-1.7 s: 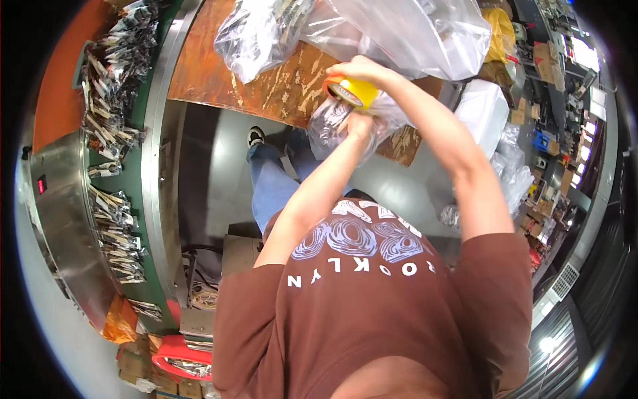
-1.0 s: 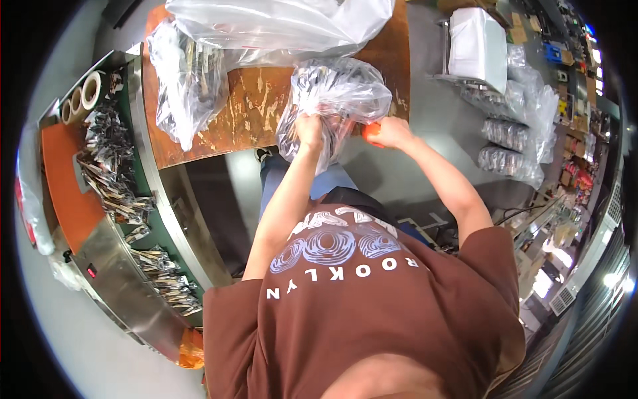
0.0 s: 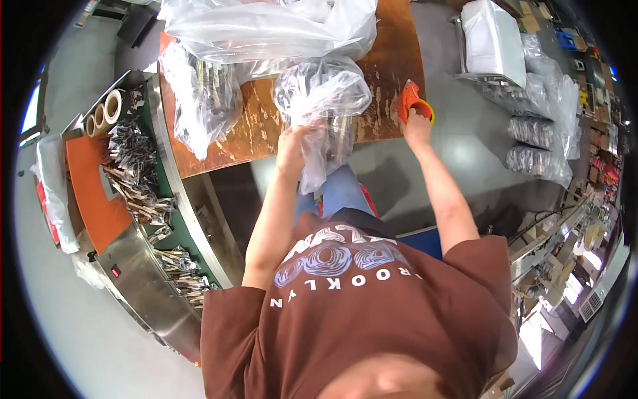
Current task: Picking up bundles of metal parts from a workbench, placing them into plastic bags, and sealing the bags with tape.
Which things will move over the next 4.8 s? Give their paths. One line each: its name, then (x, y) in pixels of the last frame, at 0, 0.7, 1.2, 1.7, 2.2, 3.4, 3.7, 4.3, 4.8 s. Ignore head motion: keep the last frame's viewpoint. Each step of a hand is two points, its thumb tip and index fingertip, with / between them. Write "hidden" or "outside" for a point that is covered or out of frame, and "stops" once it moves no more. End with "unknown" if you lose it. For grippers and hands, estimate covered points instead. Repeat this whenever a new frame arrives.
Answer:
orange tape dispenser with yellow roll: (414, 106) (402, 111) stops
clear bag of wrapped utensils: (319, 112) (324, 156) (321, 114) outside (282, 12) hidden hidden hidden hidden
clear bag of wrapped utensils: (202, 95) (202, 95) (202, 95) (202, 95) (202, 95) (155, 155) (195, 176) (328, 4) hidden
large translucent plastic sack: (269, 30) (269, 30) (269, 30) (263, 13) (277, 3) (284, 9) (284, 9) outside (266, 1)
left hand: (302, 128)/(309, 120) (284, 140)/(276, 117) (309, 171)/(290, 136) outside outside (107, 136)/(124, 117) (125, 135)/(152, 125) outside/(224, 0) outside
right hand: (401, 121)/(412, 114) (335, 164)/(336, 146) (315, 173)/(321, 138) outside (276, 33)/(290, 22) (172, 195)/(148, 156) (241, 176)/(245, 159) outside outside

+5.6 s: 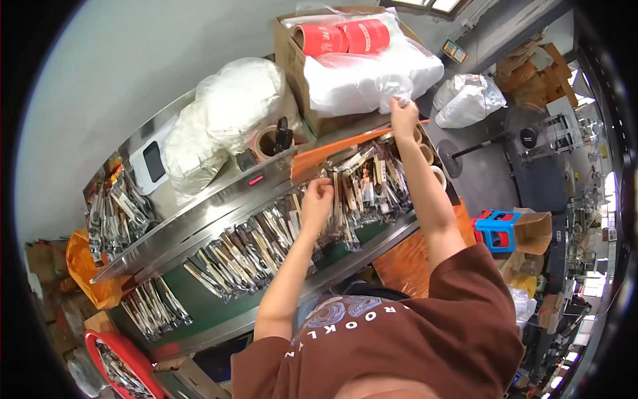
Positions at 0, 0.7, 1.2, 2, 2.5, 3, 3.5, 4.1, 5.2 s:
clear plastic bag: (399, 88) (406, 99) outside outside outside outside (323, 391) hidden hidden
left hand: (333, 188)/(327, 180) (395, 104)/(396, 103) (267, 334)/(279, 329) outside (351, 396)/(348, 394) outside (299, 373)/(296, 370) (239, 265)/(235, 252) (300, 242)/(291, 222)
right hand: (386, 95)/(398, 97) (416, 87)/(415, 80) (341, 204)/(338, 208) outside (305, 382)/(307, 383) (309, 373)/(310, 372) (332, 215)/(334, 214) (356, 151)/(359, 161) (343, 199)/(352, 179)

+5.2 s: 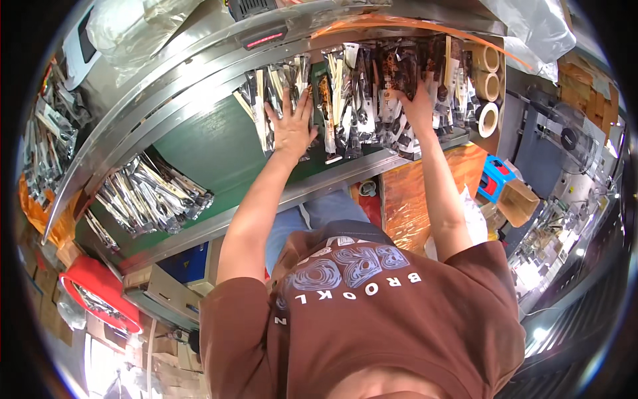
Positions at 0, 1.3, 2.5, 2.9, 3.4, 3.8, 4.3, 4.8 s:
bundle of wrapped utensils: hidden hidden hidden hidden (332, 107) (348, 98) (284, 143) (309, 145)
utensil in orange and white wrapper: hidden (328, 162) (62, 100) hidden hidden hidden hidden hidden
left hand: (317, 127)/(311, 97) (190, 108)/(214, 105) (91, 241)/(80, 240) (57, 158)/(60, 156) (260, 156)/(250, 150) (325, 100)/(274, 92) (268, 148)/(242, 139) (287, 145)/(268, 133)
right hand: (396, 91)/(417, 73) (344, 201)/(346, 196) (61, 115)/(69, 88) unknown

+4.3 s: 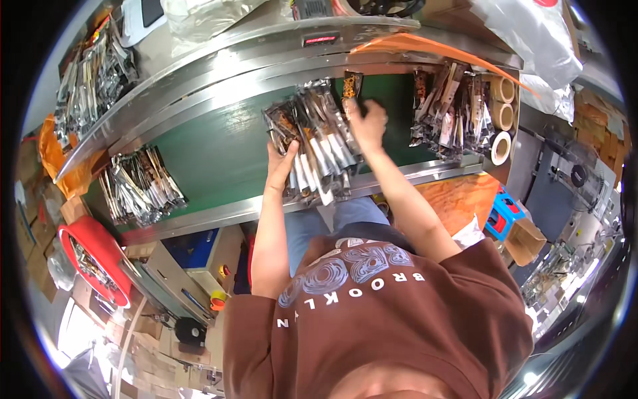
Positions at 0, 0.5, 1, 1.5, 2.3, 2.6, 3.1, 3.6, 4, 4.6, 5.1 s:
bundle of wrapped utensils: (314, 142) (338, 150) (315, 151) (264, 314) (280, 296) hidden hidden hidden hidden hidden hidden
bundle of wrapped utensils: (452, 110) (452, 110) (452, 110) (452, 110) (452, 110) (452, 110) (446, 107) (448, 111) (357, 167) (329, 113) (327, 146)
left hand: (299, 141)/(275, 131) (316, 144)/(299, 132) (304, 146)/(284, 125) (268, 349)/(256, 348) (299, 298)/(296, 300) (238, 298)/(231, 301) (426, 100)/(398, 76) (462, 121)/(417, 94) (359, 176)/(327, 152) (320, 102)/(314, 97) (320, 144)/(309, 129)
right hand: (345, 105)/(362, 104) (364, 125)/(335, 139) (313, 123)/(310, 133) (266, 348)/(245, 337) (285, 324)/(276, 321) (322, 187)/(324, 180) (467, 107)/(478, 117) (460, 109)/(463, 117) (373, 172)/(378, 155) (341, 89)/(337, 84) (343, 128)/(345, 119)

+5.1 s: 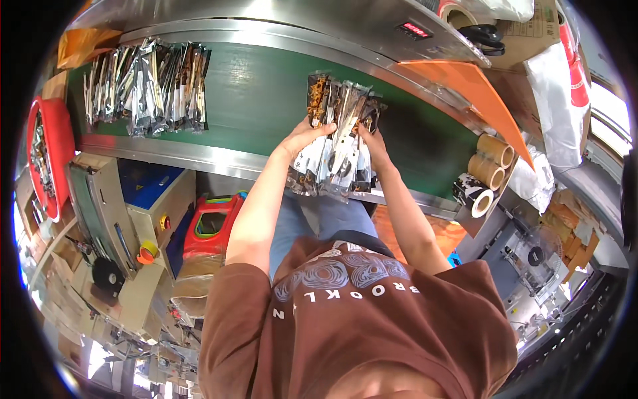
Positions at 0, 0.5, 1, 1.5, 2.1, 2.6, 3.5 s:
bundle of wrapped utensils: (336, 135) (349, 90) (340, 103) (331, 93) (133, 293) (176, 329) (212, 296)
left hand: (335, 128)/(324, 113) (356, 71)/(349, 73) (349, 90)/(335, 75) (336, 79)/(325, 59) (157, 314)/(124, 251) (175, 325)/(179, 311) (200, 282)/(198, 281)
right hand: (358, 125)/(359, 120) (375, 80)/(359, 84) (364, 90)/(359, 85) (369, 71)/(355, 71) (136, 265)/(145, 218) (178, 326)/(177, 312) (190, 290)/(208, 304)

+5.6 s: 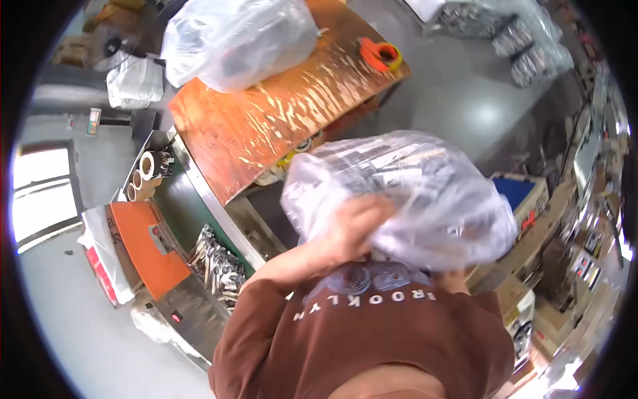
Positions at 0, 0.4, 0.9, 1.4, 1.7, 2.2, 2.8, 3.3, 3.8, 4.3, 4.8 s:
orange tape dispenser with yellow roll: (380, 56) (380, 56) (380, 56) (384, 52) (312, 47) (255, 112) (374, 56) (359, 58) (342, 49) (313, 36) hidden
large translucent plastic sack: (239, 40) (239, 40) (239, 40) (239, 40) (239, 40) (239, 40) (239, 40) (239, 40) (239, 40) (198, 49) (233, 29)
clear plastic bag: (399, 199) (268, 140) (292, 131) (296, 110) (287, 107) (309, 108) (303, 98) (292, 106) (324, 65) outside (235, 17)
left hand: (381, 227)/(392, 206) (244, 167)/(238, 160) (262, 132)/(260, 130) (292, 119)/(280, 121) (284, 117)/(288, 116) (306, 87)/(313, 84) (300, 105)/(305, 106) (268, 112)/(262, 114) (211, 58)/(196, 71) (162, 26)/(170, 25) (168, 43)/(178, 40)
right hand: (445, 156)/(447, 140) (324, 105)/(325, 95) (314, 109)/(315, 97) (391, 70)/(398, 57) (319, 39)/(324, 46) (237, 128)/(249, 119) (372, 52)/(375, 46) (350, 82)/(356, 58) (347, 44)/(335, 58) outside (255, 17)/(256, 18)

